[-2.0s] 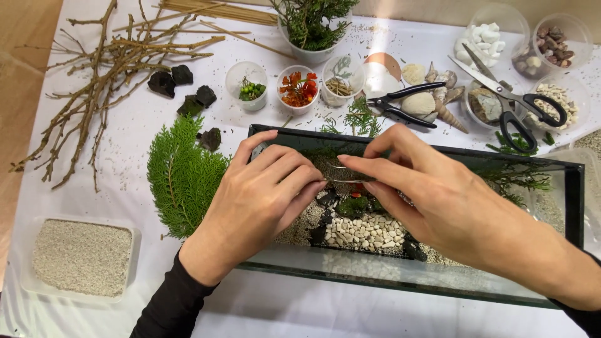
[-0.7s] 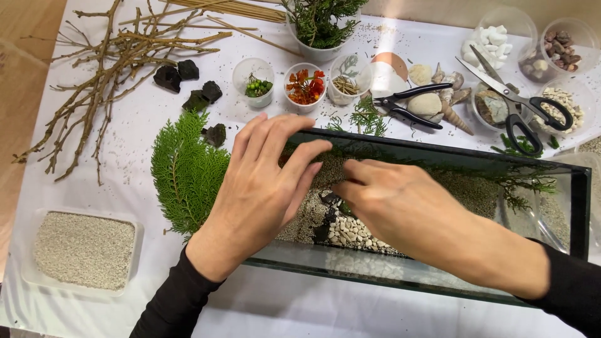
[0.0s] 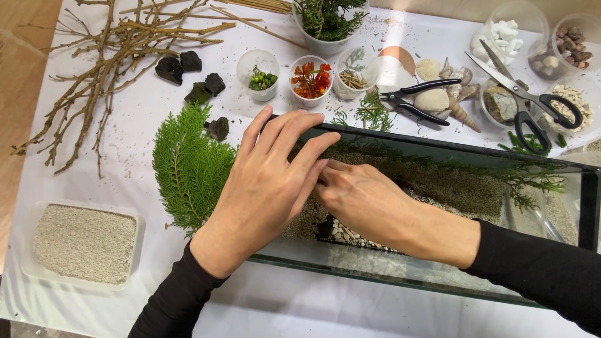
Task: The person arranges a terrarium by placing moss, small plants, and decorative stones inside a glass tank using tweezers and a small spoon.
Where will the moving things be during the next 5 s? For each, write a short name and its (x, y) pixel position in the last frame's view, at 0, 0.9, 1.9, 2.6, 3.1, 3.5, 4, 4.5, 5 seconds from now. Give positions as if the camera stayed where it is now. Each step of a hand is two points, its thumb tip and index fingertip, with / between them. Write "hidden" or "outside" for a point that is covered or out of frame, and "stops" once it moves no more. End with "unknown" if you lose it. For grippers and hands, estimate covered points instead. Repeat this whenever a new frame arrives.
metal tweezers: hidden hidden hidden hidden hidden (380, 49) (342, 72) (401, 83) (371, 161)
left hand: (318, 158)/(332, 135) (317, 159)/(331, 138) (320, 158)/(331, 138) (320, 159)/(331, 139) (310, 150)/(327, 129) (313, 153)/(329, 131) (315, 154)/(328, 132) (333, 165)/(334, 147) (346, 170)/(340, 151)
right hand: (339, 189)/(333, 194) (338, 189)/(334, 198) (334, 194)/(331, 203) (334, 193)/(327, 200) (367, 197)/(365, 200) (394, 64)/(386, 48) (362, 65)/(367, 72) (362, 87)/(375, 92) (346, 165)/(351, 169)

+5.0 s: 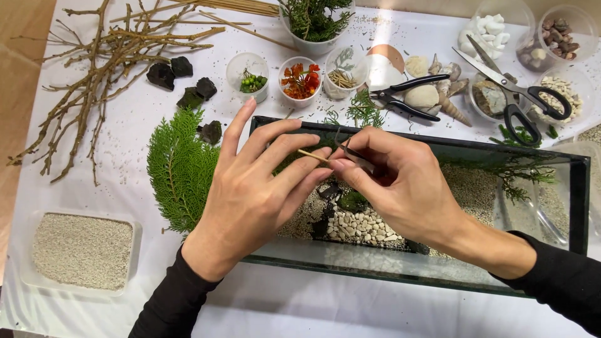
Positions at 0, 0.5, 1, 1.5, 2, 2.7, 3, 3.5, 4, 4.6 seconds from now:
metal tweezers: (358, 160) (349, 163) (344, 157) (338, 163) hidden hidden hidden hidden (341, 174) (337, 168)
short thin wooden stick: (314, 156) (317, 158) (321, 160) (323, 162) hidden hidden hidden hidden (326, 170) (318, 165)
left hand: (332, 169)/(326, 151) (317, 157)/(314, 152) (318, 158)/(308, 160) (321, 164)/(312, 157) (303, 151)/(307, 120) (302, 149)/(307, 122) (302, 149)/(307, 122) (304, 150)/(307, 129) (321, 172)/(314, 161) (320, 168)/(313, 151)
right hand: (333, 165)/(339, 169) (331, 174)/(330, 158) (362, 165)/(347, 145) (360, 168)/(348, 153) (343, 188)/(330, 184) (329, 186)/(325, 189) (329, 187)/(324, 191) (326, 187)/(329, 190) (360, 178)/(348, 164) (357, 177)/(351, 166)

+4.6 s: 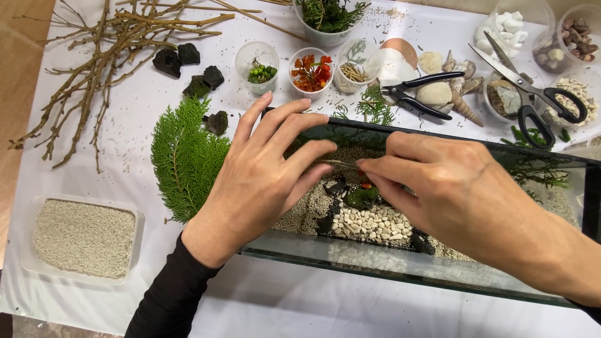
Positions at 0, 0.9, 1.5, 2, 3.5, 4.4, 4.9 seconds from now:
left hand: (333, 165)/(327, 148) (314, 148)/(329, 124) (316, 148)/(328, 122) (317, 148)/(328, 121) (317, 147)/(328, 124) stops
right hand: (371, 176)/(366, 164) (338, 182)/(333, 190) (337, 181)/(329, 188) (339, 176)/(330, 180) (333, 181)/(324, 188) (328, 185)/(320, 189) (340, 181)/(325, 188)

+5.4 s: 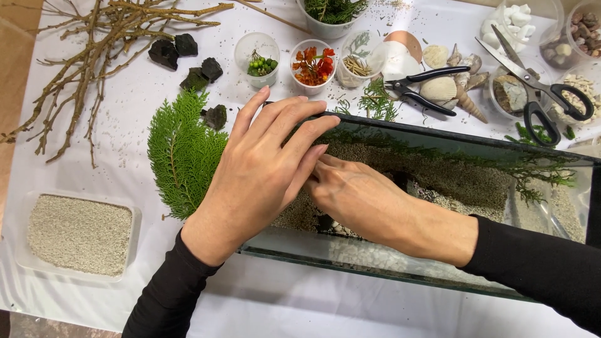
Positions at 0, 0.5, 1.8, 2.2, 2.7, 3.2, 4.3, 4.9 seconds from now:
metal tweezers: hidden hidden hidden (350, 71) (382, 38) (386, 160) (371, 159) (364, 164)
short thin wooden stick: hidden hidden hidden hidden hidden (341, 170) (343, 162) (350, 161)
left hand: (320, 143)/(333, 121) (318, 142)/(333, 121) (325, 145)/(338, 120) (323, 143)/(338, 122) (326, 146)/(337, 122) (343, 162)/(345, 146) (349, 163)/(328, 165) (351, 166)/(336, 144)
right hand: (337, 181)/(316, 183) (337, 181)/(325, 184) (364, 46)/(355, 62) (351, 54)/(371, 60) (384, 49)/(397, 51) (345, 176)/(350, 178) (389, 169)/(372, 145) (384, 173)/(371, 162)

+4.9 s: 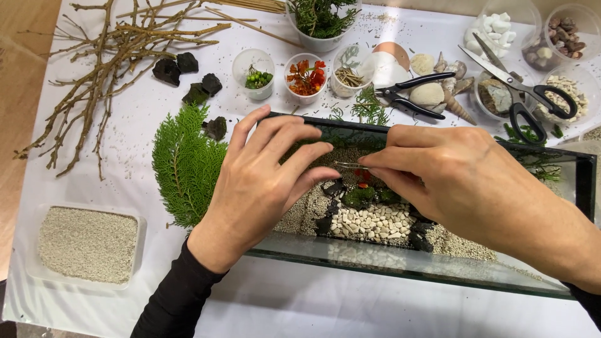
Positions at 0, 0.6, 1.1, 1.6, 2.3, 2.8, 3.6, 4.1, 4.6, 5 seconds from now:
left hand: (340, 168)/(325, 149) (314, 148)/(319, 123) stops
right hand: (372, 173)/(360, 164) (338, 176)/(334, 182) (334, 179)/(330, 182) (336, 178)/(332, 184) (331, 181)/(329, 187) (330, 181)/(325, 186) (333, 181)/(326, 189) (335, 181)/(327, 187) (332, 185)/(324, 190) (330, 186)/(323, 187)

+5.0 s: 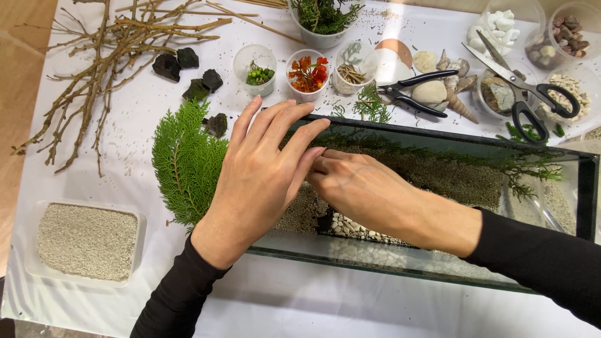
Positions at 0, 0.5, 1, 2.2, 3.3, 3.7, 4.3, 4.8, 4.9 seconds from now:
metal tweezers: hidden (398, 56) hidden (374, 64) stops
clear plastic spoon: (549, 218) (549, 218) hidden hidden (568, 215) (564, 209) (464, 203) (350, 196) (341, 191)
right hand: (332, 183)/(325, 184) (403, 60)/(394, 54) (359, 70)/(358, 67) (541, 224)/(542, 216) (548, 214)/(545, 201) (558, 216)/(548, 204) (558, 220)/(548, 201) (408, 212)/(381, 205) (386, 212)/(376, 211)

